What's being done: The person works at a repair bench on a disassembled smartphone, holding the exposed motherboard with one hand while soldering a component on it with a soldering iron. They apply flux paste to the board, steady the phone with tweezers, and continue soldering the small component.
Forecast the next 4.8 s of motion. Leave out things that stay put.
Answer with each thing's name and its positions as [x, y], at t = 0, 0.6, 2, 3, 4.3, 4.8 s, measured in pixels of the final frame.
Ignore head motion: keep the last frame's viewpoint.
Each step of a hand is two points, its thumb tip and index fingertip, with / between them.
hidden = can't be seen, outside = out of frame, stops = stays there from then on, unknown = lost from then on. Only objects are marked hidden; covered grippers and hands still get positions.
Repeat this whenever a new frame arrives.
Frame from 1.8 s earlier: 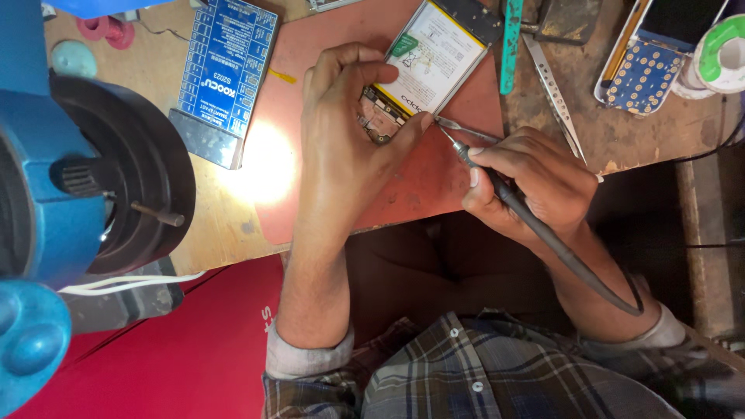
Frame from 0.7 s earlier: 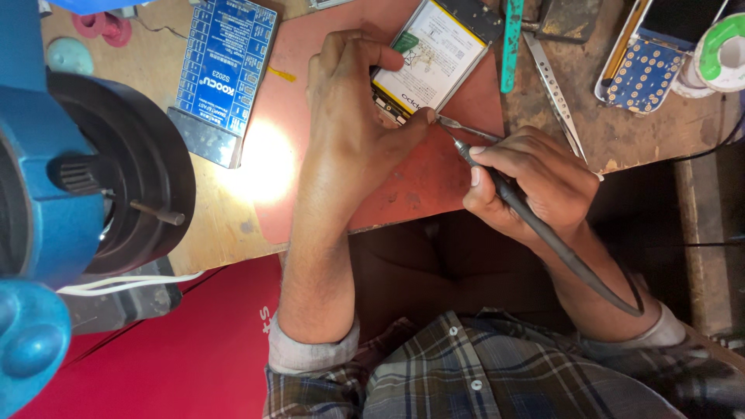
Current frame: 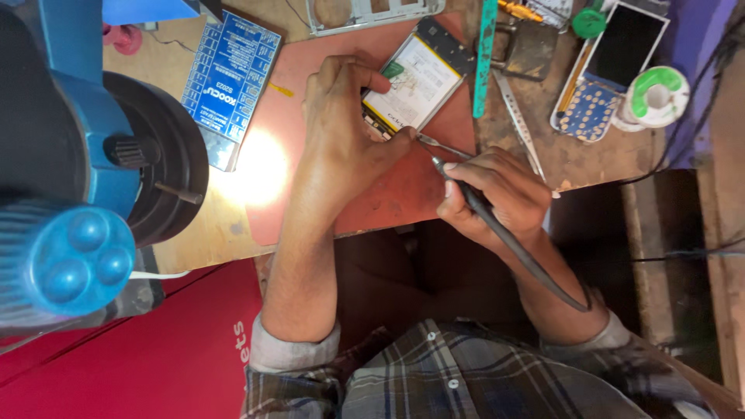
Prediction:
black soldering iron: [480, 206] [485, 212] [501, 212] [478, 213] [491, 216] [495, 214]
thin metal spatula: [468, 155] [468, 155] [468, 155] [439, 153] [452, 167] [454, 166]
left hand: [407, 132]/[378, 84] [407, 131]/[381, 88] [401, 170]/[389, 131] [394, 170]/[401, 153] [392, 169]/[407, 146] [393, 166]/[410, 136]
right hand: [451, 174]/[456, 166] [453, 179]/[459, 168] [468, 175]/[472, 158] [456, 172]/[450, 158] [468, 180]/[474, 155] [470, 177]/[475, 157]

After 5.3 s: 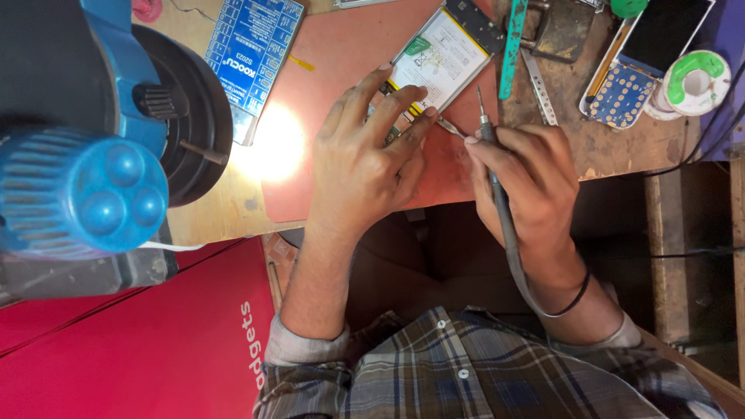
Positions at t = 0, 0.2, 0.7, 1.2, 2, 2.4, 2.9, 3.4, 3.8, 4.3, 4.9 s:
right hand: [476, 150]/[475, 140] [479, 153]/[475, 139] [483, 153]/[478, 141] [477, 151]/[475, 141] [470, 160]/[479, 147] [464, 160]/[473, 143] stops

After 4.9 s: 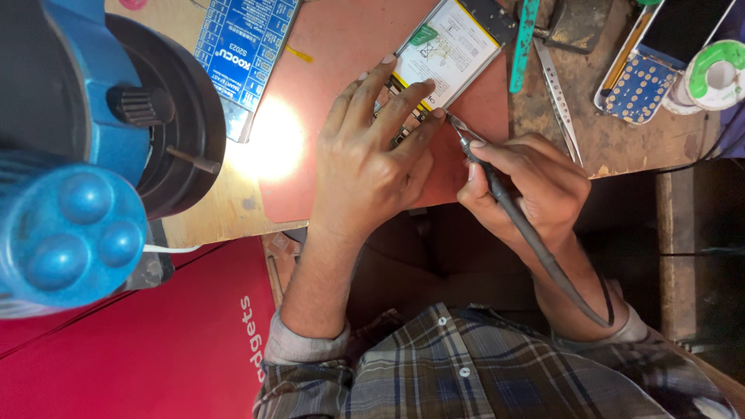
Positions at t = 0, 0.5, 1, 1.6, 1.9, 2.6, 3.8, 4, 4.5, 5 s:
perforated steel tweezers: [558, 98] [558, 98] [558, 98] [558, 98] [558, 98] [561, 129] [532, 62] [522, 39] [371, 103] [378, 98]
left hand: [423, 136]/[438, 113] [418, 136]/[435, 106] [421, 138]/[438, 108] [406, 116]/[435, 70] [487, 133]/[514, 83] [585, 57]/[586, 64] [594, 58]/[607, 15] [517, 78]/[529, 38] [412, 109]/[389, 86] [421, 107]/[397, 87]

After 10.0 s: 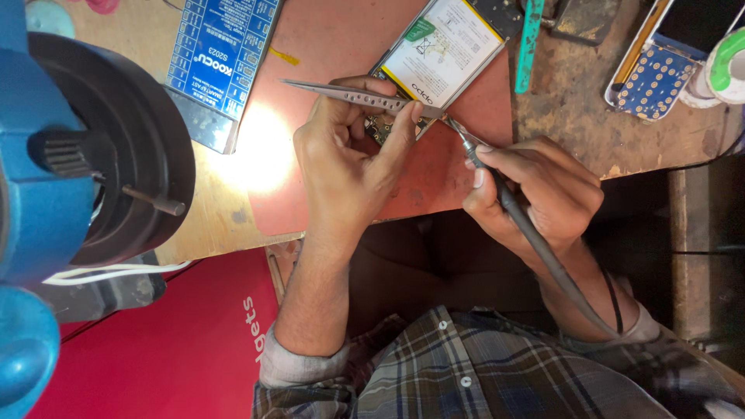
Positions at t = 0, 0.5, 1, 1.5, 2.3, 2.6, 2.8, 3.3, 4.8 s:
black soldering iron: [508, 200] [506, 200] [507, 201] [513, 201] [688, 230] [693, 247] [692, 244] [701, 231] [576, 224]
perforated steel tweezers: [365, 98] [365, 98] [365, 98] [365, 99] [362, 109] [361, 116] [361, 116] [357, 116] [364, 108]
thin metal spatula: [484, 143] [484, 143] [484, 143] [484, 143] [484, 143] [484, 143] [484, 143] [484, 143] [510, 161]
left hand: [413, 105]/[385, 87] [413, 106]/[385, 87] [414, 106]/[385, 87] [413, 108]/[386, 90] [412, 118]/[383, 99] [410, 124]/[384, 105] [410, 125]/[383, 106] [408, 122]/[380, 104] [411, 115]/[385, 96]
right hand: [478, 160]/[488, 145] [478, 164]/[489, 147] [475, 160]/[486, 145] [480, 159]/[493, 142] [655, 180]/[674, 174] [686, 218]/[685, 214] [682, 223]/[676, 219] [699, 217]/[698, 195] [542, 187]/[546, 185]

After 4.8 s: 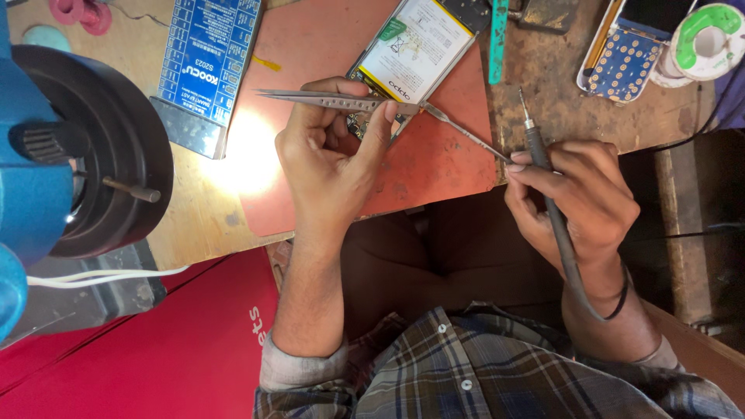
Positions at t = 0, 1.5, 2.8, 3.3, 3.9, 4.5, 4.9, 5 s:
black soldering iron: [552, 200] [542, 201] stops
right hand: [518, 168]/[519, 164] [512, 167]/[510, 163] [508, 170]/[509, 166] [511, 169]/[510, 170] [507, 170]/[509, 167] stops

